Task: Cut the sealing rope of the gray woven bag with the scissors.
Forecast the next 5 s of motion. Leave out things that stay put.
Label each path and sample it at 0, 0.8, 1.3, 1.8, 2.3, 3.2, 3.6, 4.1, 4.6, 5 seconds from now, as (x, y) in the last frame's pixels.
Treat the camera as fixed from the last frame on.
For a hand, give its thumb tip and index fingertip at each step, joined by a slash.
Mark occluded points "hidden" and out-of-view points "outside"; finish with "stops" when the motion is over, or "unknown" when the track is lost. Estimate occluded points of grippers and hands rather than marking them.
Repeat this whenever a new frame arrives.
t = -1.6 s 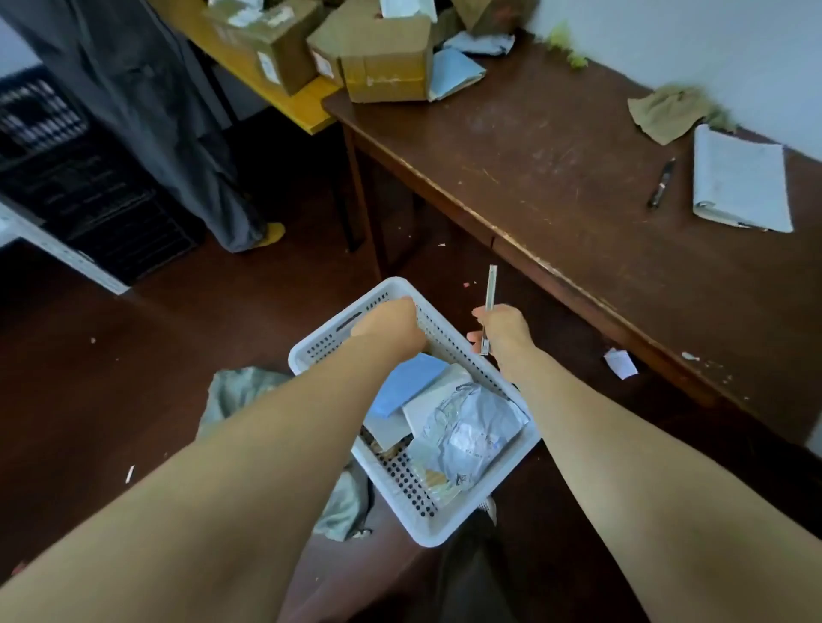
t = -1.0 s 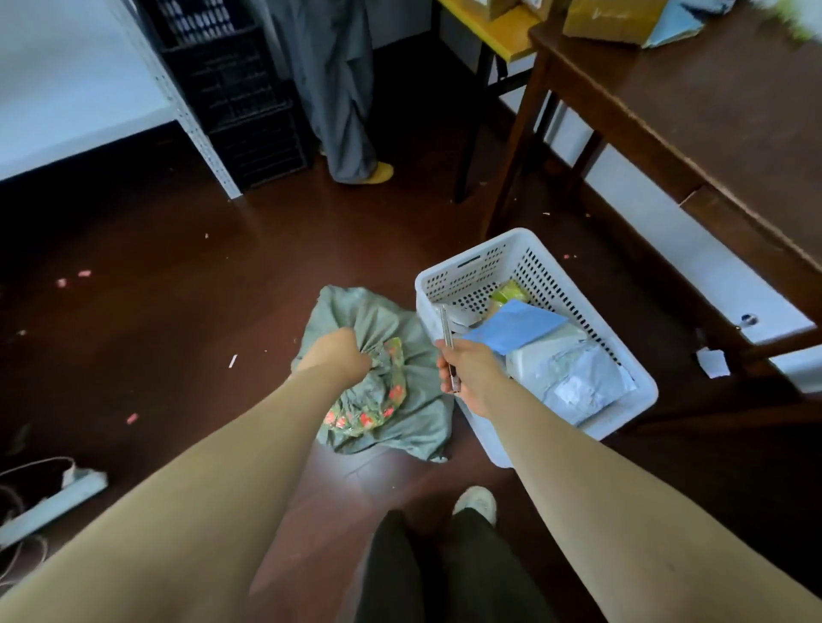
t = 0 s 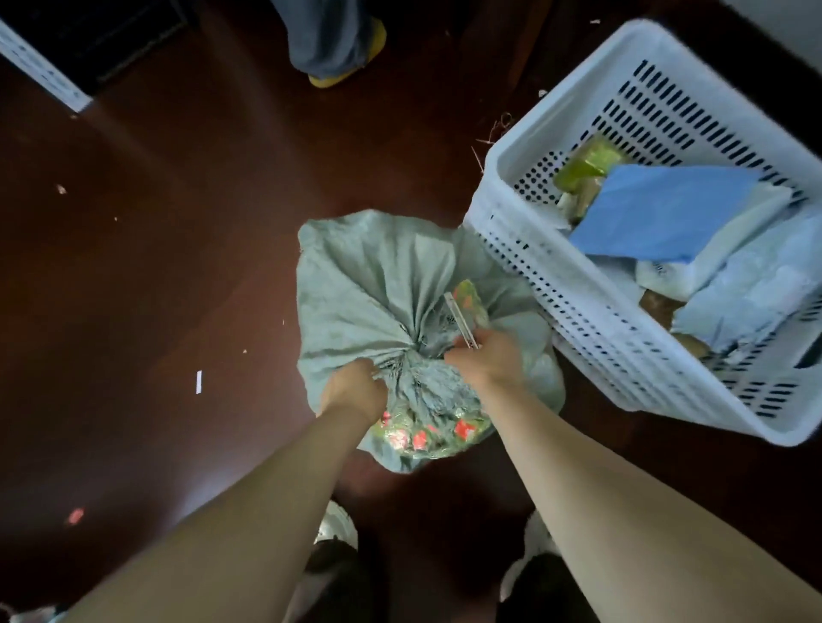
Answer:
slim metal utility knife: (465, 328) (538, 322) (556, 339) (560, 347) (509, 343) (503, 341) (539, 341) (522, 338) (507, 338) (527, 328)
gray woven bag with taped top: (411, 334) (431, 338) (447, 371) (443, 376) (435, 382) (428, 385) (436, 380) (435, 374) (439, 367) (450, 369)
left hand: (373, 377)/(367, 359) (467, 321)/(458, 311) (492, 324)/(492, 337) (458, 390)/(464, 333) (454, 394)/(456, 361) (437, 416)/(444, 359) (405, 333)/(410, 317) (426, 310)/(438, 293) (448, 350)/(454, 279) (474, 332)/(457, 292)
right hand: (453, 356)/(450, 355) (516, 325)/(522, 322) (518, 349)/(531, 349) (530, 351)/(533, 351) (486, 362)/(496, 357) (478, 350)/(487, 358) (517, 339)/(513, 346) (490, 341)/(495, 336) (508, 342)/(487, 343) (519, 340)/(511, 328)

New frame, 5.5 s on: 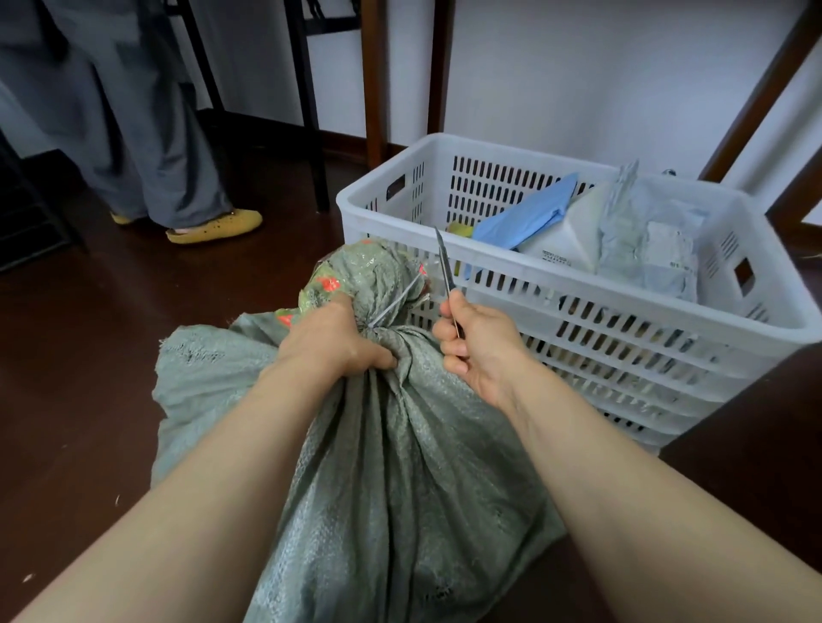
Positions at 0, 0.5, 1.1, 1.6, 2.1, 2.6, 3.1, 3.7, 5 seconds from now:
slim metal utility knife: (450, 283) (446, 292) (443, 295) (460, 279) (435, 289) (450, 280) (445, 282) (445, 282) (416, 291)
gray woven bag with taped top: (379, 443) (373, 441) (363, 441) (378, 446) (375, 464) (373, 452) (379, 464) (383, 459) (385, 478)
left hand: (397, 357)/(347, 305) (377, 295)/(358, 302) (374, 267)/(364, 236) (392, 335)/(388, 287) (363, 310)/(345, 330) (364, 294)/(377, 273) (418, 347)/(375, 279) (422, 350)/(389, 282) (414, 356)/(376, 295)
right hand: (450, 295)/(440, 313) (407, 287)/(413, 306) (362, 347)/(389, 329) (408, 346)/(412, 315) (368, 348)/(405, 325) (391, 337)/(420, 316) (431, 341)/(426, 328) (391, 327)/(412, 308) (390, 309)/(391, 312)

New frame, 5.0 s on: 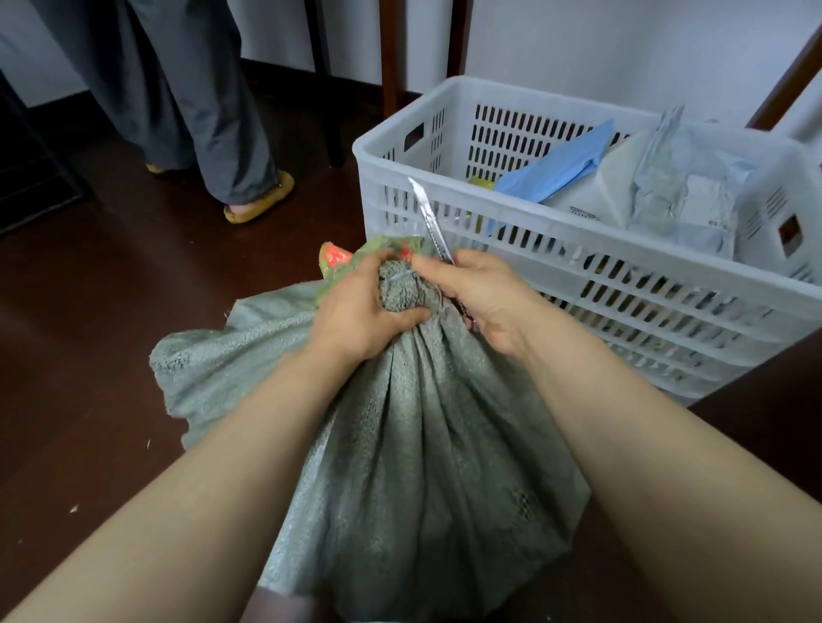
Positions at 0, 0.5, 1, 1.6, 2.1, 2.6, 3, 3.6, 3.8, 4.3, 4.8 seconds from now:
slim metal utility knife: (439, 244) (447, 256) (450, 253) (419, 273) (413, 290) (414, 294) (417, 295) (421, 291) (416, 295) (414, 299) (409, 303)
gray woven bag with taped top: (405, 430) (403, 426) (389, 431) (391, 426) (387, 426) (384, 427) (390, 420) (387, 428) (383, 430) (386, 435) (387, 440)
left hand: (435, 312)/(395, 249) (413, 308)/(382, 266) (422, 329)/(380, 272) (406, 301)/(368, 269) (406, 298)/(357, 258) (402, 297)/(357, 268) (404, 295)/(357, 265) (403, 294)/(355, 265) (403, 298)/(356, 268) (402, 304)/(363, 275) (401, 308)/(364, 277)
right hand: (412, 262)/(412, 266) (411, 273)/(426, 285) (395, 295)/(412, 284) (423, 281)/(411, 290) (428, 305)/(426, 303) (418, 304)/(421, 317) (414, 305)/(422, 334) (416, 297)/(432, 319) (432, 318)/(427, 313) (418, 314)/(423, 320) (412, 309)/(419, 326)

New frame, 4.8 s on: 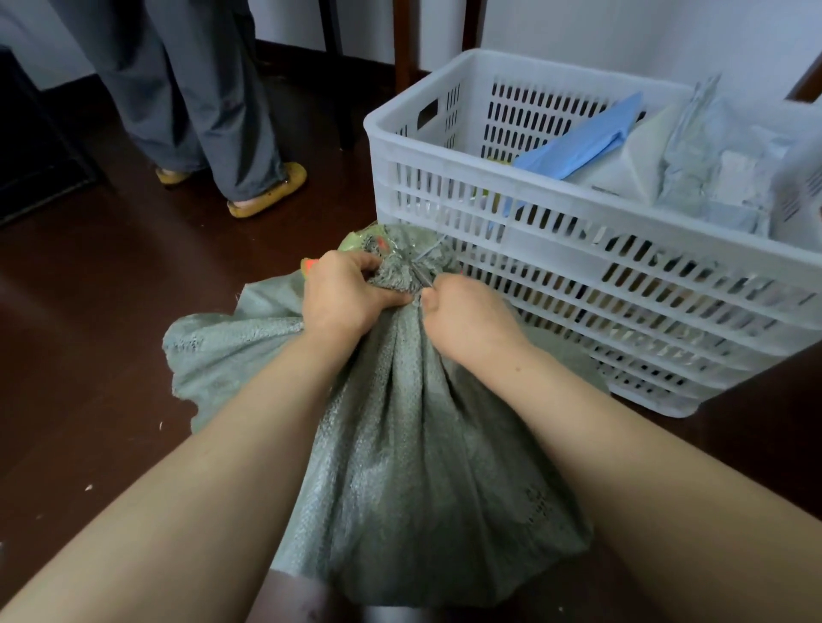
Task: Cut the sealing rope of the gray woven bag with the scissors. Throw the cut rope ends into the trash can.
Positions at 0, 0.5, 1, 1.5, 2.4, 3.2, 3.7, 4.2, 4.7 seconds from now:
slim metal utility knife: (421, 283) (414, 293) (496, 298) (476, 259) (643, 62) hidden hidden hidden hidden
gray woven bag with taped top: (398, 424) (400, 421) (413, 418) (408, 410) (408, 386) stops
thin white sealing tie: (425, 253) (425, 253) (425, 253) (439, 261) outside hidden hidden hidden hidden
left hand: (413, 289)/(375, 257) (401, 292)/(359, 275) (401, 290)/(367, 260) (406, 296)/(379, 260) (470, 153)/(471, 108) unknown
right hand: (425, 290)/(431, 307) (413, 309)/(416, 322) (477, 297)/(470, 308) (452, 282)/(452, 276) (586, 115)/(601, 95) unknown

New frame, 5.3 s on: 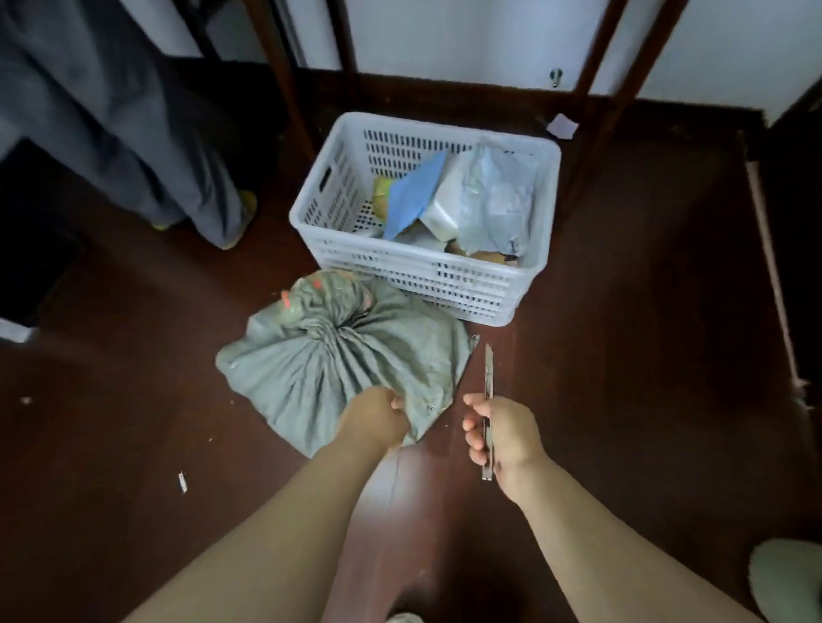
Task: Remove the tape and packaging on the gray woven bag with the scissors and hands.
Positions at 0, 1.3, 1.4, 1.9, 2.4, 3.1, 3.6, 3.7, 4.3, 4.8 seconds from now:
slim metal utility knife: (488, 411) (330, 291) (336, 279) (354, 296) (397, 293) (393, 317) (348, 296) (346, 287) (345, 293) (340, 282)
gray woven bag with taped top: (347, 360) (368, 362) (368, 346) (370, 341) (369, 344) (366, 353) stops
left hand: (391, 412)/(396, 406) (327, 310)/(291, 285) (318, 301)/(287, 279) (329, 298)/(304, 284) (276, 312)/(259, 291) (332, 328)/(330, 330) (315, 300)/(326, 308) (314, 295)/(322, 302) (302, 300)/(293, 301) (306, 304)/(274, 288)
right hand: (474, 409)/(463, 405) (311, 301)/(321, 299) (321, 293)/(323, 291) (342, 299)/(346, 300) (396, 311)/(393, 308) (405, 344)/(403, 340) (327, 309)/(333, 307) (330, 303)/(334, 298) (324, 300)/(331, 296) (327, 309)/(328, 287)

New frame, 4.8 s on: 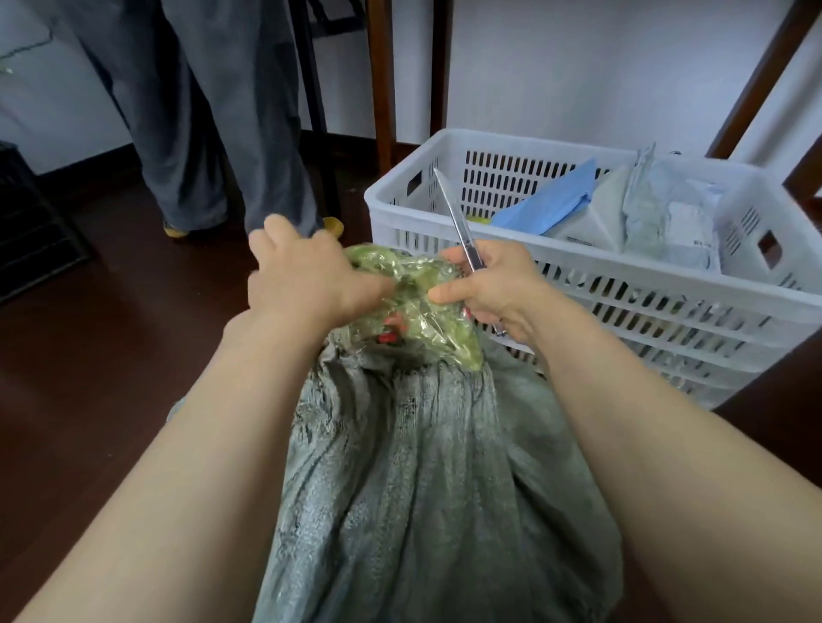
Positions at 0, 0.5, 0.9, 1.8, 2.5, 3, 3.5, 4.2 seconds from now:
slim metal utility knife: (469, 248) (462, 269) (457, 259) (403, 303) (382, 308) (383, 319) (388, 322) (492, 297)
gray woven bag with taped top: (424, 456) (419, 456) (415, 463) (419, 468) (409, 478) (409, 487) (406, 480) (421, 469)
left hand: (389, 281)/(330, 245) (407, 285)/(377, 266) (360, 271)/(351, 309) (366, 268)/(344, 306) (369, 268)/(353, 309) (371, 277)/(346, 310) (372, 264)/(359, 295) (383, 275)/(377, 286)
right hand: (428, 302)/(436, 264) (421, 320)/(439, 297) (444, 256)/(427, 263) (407, 302)/(414, 317) (420, 308)/(399, 307) (423, 316)/(402, 320) (419, 319)/(413, 333) (456, 274)/(461, 306)

